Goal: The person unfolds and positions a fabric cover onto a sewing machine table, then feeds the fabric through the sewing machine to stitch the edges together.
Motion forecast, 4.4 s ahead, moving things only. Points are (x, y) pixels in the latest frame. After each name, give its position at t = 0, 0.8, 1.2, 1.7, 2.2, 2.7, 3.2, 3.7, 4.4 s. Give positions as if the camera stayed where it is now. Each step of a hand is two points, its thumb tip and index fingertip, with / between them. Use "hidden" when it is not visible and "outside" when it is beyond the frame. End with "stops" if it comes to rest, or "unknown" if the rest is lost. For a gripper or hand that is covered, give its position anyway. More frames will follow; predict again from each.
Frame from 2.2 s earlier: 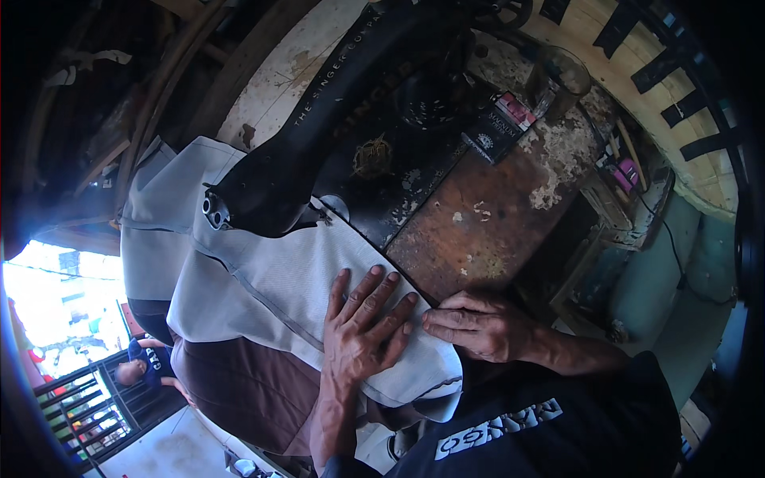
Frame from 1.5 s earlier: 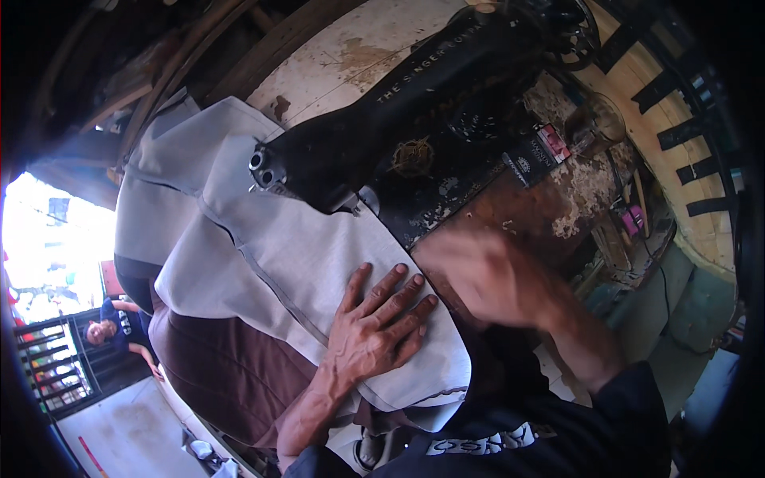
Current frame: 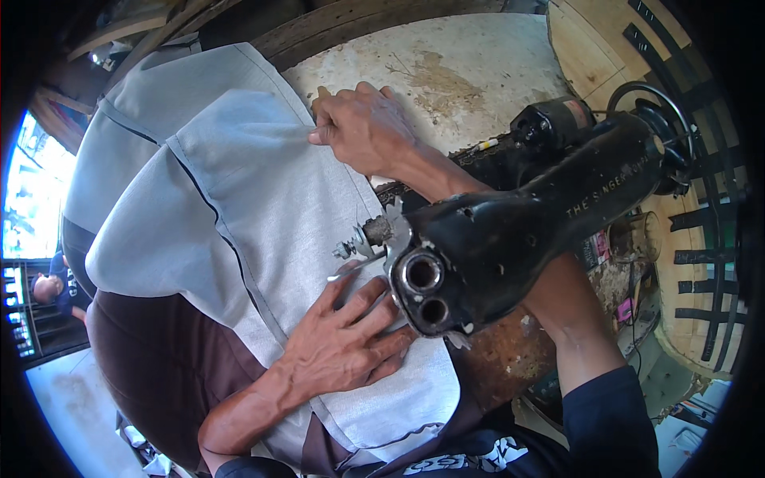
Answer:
grey and brown fabric cover: (239, 281) (239, 254) (243, 259) (252, 291) (235, 308) (221, 304) (225, 308) (244, 277) (244, 277)
left hand: (397, 356)/(411, 328) (385, 333)/(393, 303) (378, 311)/(409, 285) (353, 312)/(376, 283) (240, 376)/(237, 350) (235, 377)/(232, 352) (242, 379)/(237, 352) (250, 360)/(245, 332) (349, 216)/(336, 192)
right hand: (310, 140)/(325, 130) (312, 115)/(325, 111) (311, 109)/(321, 102) (460, 338)/(451, 316) (471, 356)/(463, 358) (495, 289)/(504, 283) (525, 346)/(521, 344) (523, 396)/(533, 392) (541, 368)/(552, 338)

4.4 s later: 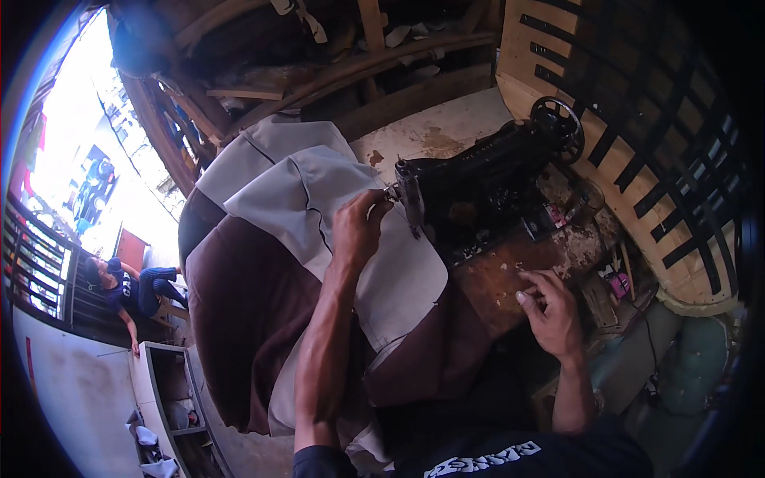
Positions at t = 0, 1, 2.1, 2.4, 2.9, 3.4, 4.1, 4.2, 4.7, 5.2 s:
grey and brown fabric cover: (313, 269) (329, 288) (329, 287) (333, 285) (345, 292) (321, 288) (317, 285) (316, 286) (318, 280) (316, 278)
left hand: (388, 206)/(382, 195) (269, 433)/(252, 431) (270, 432)/(258, 427) (242, 328)/(236, 311) (388, 224)/(390, 212) (373, 278)/(379, 263) (372, 278)/(377, 268) (371, 279)/(375, 268) (373, 213)/(373, 212) (386, 210)/(379, 198)
right hand: (519, 296)/(522, 274) (466, 380)/(473, 372) (474, 386)/(494, 384) (476, 385)/(510, 383) (473, 396)/(504, 397) (477, 388)/(479, 378) (476, 386)/(481, 381) (475, 385)/(484, 383) (470, 385)/(499, 388) (470, 388)/(505, 389)

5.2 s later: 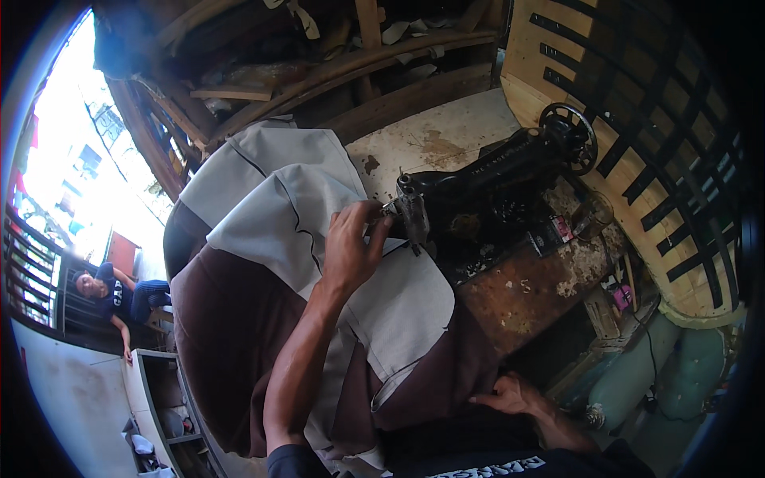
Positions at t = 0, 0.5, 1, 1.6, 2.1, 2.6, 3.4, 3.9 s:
grey and brown fabric cover: (308, 287) (310, 300) (325, 307) (322, 305) (310, 300) (300, 299) (311, 273) (351, 297)
left hand: (384, 221)/(377, 208) (252, 356)/(241, 343) (415, 320)/(428, 288) (424, 329)/(438, 300) (418, 331)/(438, 301) (403, 317)/(430, 295) (399, 285)/(421, 275) (415, 399)/(410, 369)
right hand: (471, 401)/(506, 401) (469, 391)/(465, 385) (476, 415)/(460, 413) (466, 433)/(470, 433) (471, 436)/(497, 442) (474, 443)/(483, 443) (454, 407)/(490, 427) (475, 399)/(482, 386)

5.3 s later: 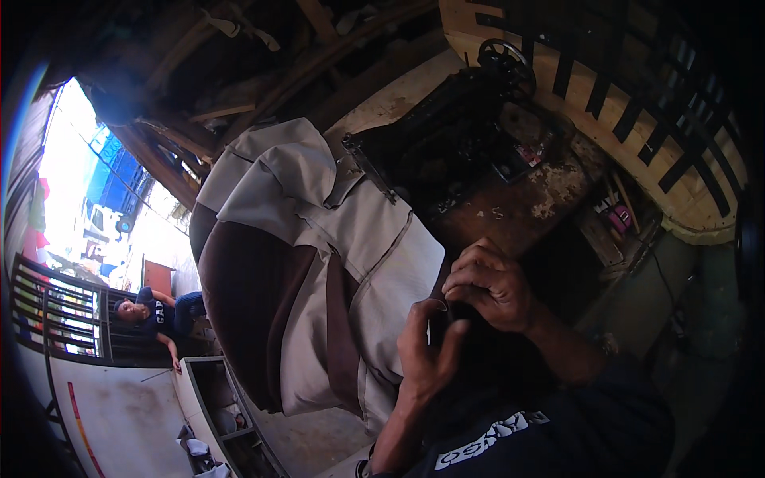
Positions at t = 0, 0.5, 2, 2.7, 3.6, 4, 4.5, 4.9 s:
grey and brown fabric cover: (313, 263) (321, 258) (327, 254) (336, 219) (327, 239) stops
left hand: (447, 316)/(444, 308) (438, 317)/(435, 301) (238, 300)/(230, 289) (316, 237)/(317, 217) (400, 248)/(405, 236) (397, 255)/(403, 237) (399, 252)/(413, 234) (399, 257)/(417, 235)
right hand: (447, 297)/(448, 287) (450, 309)/(442, 292) (486, 318)/(485, 312) (448, 334)/(439, 328) (459, 274)/(435, 266) (435, 279)/(414, 269) (425, 297)/(411, 281) (436, 305)/(425, 290)

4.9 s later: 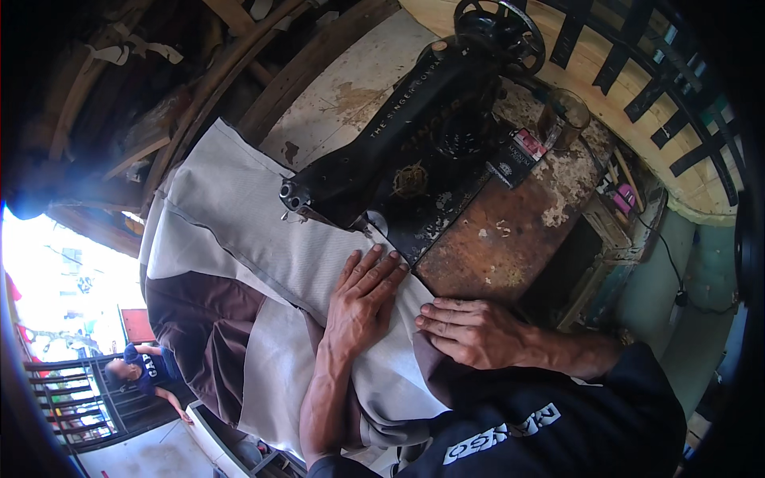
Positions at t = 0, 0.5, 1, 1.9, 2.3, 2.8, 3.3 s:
grey and brown fabric cover: (293, 299) (289, 295) (290, 293) (277, 275) (274, 282) (291, 298) (297, 300)
left hand: (386, 293)/(404, 266) (392, 296)/(409, 270) (391, 298)/(409, 268) (372, 276)/(383, 256) (364, 269)/(381, 244) (416, 314)/(412, 277) (417, 316)/(415, 275)
right hand: (444, 348)/(428, 331) (460, 358)/(443, 348) (461, 352)/(443, 347) (435, 324)/(422, 318) (440, 329)/(427, 329) (460, 354)/(448, 346) (484, 325)/(475, 313)

